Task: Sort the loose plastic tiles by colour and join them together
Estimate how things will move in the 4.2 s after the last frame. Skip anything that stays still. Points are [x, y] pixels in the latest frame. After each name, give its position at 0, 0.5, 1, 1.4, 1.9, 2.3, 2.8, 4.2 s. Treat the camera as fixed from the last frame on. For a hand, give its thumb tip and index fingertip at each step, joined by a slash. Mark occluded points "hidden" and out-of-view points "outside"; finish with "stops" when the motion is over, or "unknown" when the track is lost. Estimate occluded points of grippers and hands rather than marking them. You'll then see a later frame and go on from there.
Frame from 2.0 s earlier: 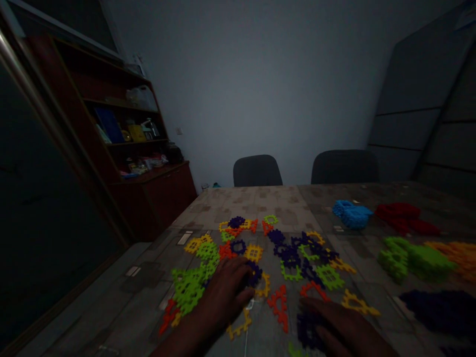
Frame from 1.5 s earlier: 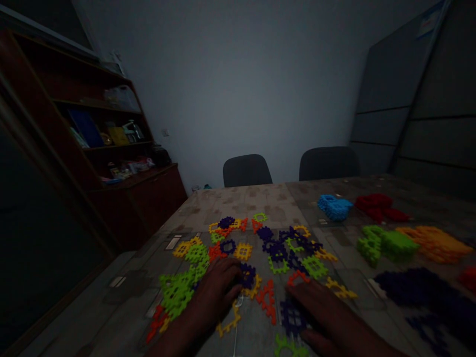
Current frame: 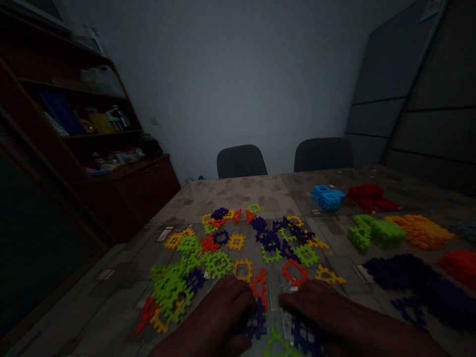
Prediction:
dark purple square tile: [254, 320] [258, 316] [288, 312] [284, 313] [284, 313] hidden hidden hidden
dark purple square tile: [306, 333] [300, 318] [312, 288] [303, 321] [301, 322] hidden hidden hidden
stack of dark purple tiles: hidden hidden hidden hidden hidden [285, 314] [291, 316] [277, 303]
left hand: [238, 346]/[254, 322] [248, 347]/[255, 315] [280, 338]/[279, 306] [264, 296]/[270, 294] [263, 295]/[273, 300] [260, 288]/[270, 293] [289, 331]/[293, 300] [283, 336]/[279, 284]
right hand: [332, 341]/[285, 301] [327, 336]/[285, 280] [322, 304]/[299, 255] [316, 325]/[289, 272] [324, 331]/[282, 278] [306, 320]/[277, 272] [306, 278]/[289, 265] [313, 261]/[302, 248]

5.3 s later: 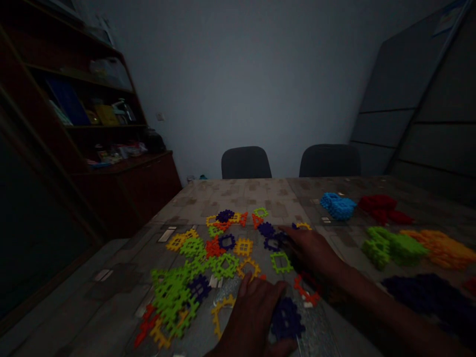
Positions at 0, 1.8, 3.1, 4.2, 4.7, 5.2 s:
stack of dark purple tiles: [286, 319] [287, 320] [284, 318] [287, 309] stops
dark purple square tile: [225, 215] [225, 215] [225, 215] [225, 215] [224, 215] [241, 227]
left hand: [285, 348]/[287, 288] [259, 300]/[279, 277] [262, 290]/[275, 280] [194, 230]/[200, 225] [189, 234]/[197, 229] [194, 239]/[201, 233]

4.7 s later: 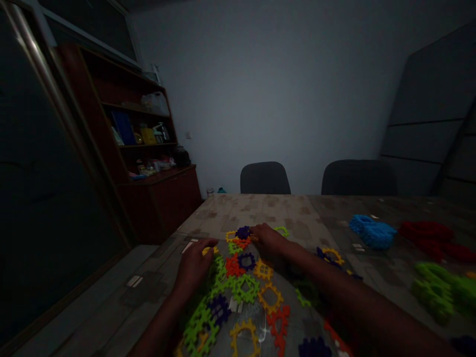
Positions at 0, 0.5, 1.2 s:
dark purple square tile: [243, 232] [260, 246] [296, 276]
left hand: [211, 249]/[218, 244] [215, 255]/[222, 249] [219, 257]/[226, 251]
right hand: [249, 246]/[247, 237] [243, 250]/[238, 241] [308, 273]/[286, 261]

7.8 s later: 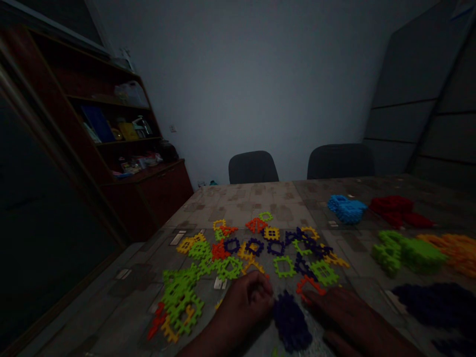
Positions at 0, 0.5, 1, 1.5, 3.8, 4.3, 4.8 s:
left hand: [279, 301]/[269, 299] [264, 307]/[264, 318] [262, 314]/[269, 323] [263, 331]/[277, 338] [264, 337]/[286, 335] [262, 334]/[277, 338] [268, 343]/[277, 351]
right hand: [336, 334]/[299, 295] [317, 353]/[283, 284] [311, 354]/[271, 286] [320, 355]/[274, 284] [320, 354]/[281, 287] [321, 353]/[276, 283] [311, 351]/[269, 284]

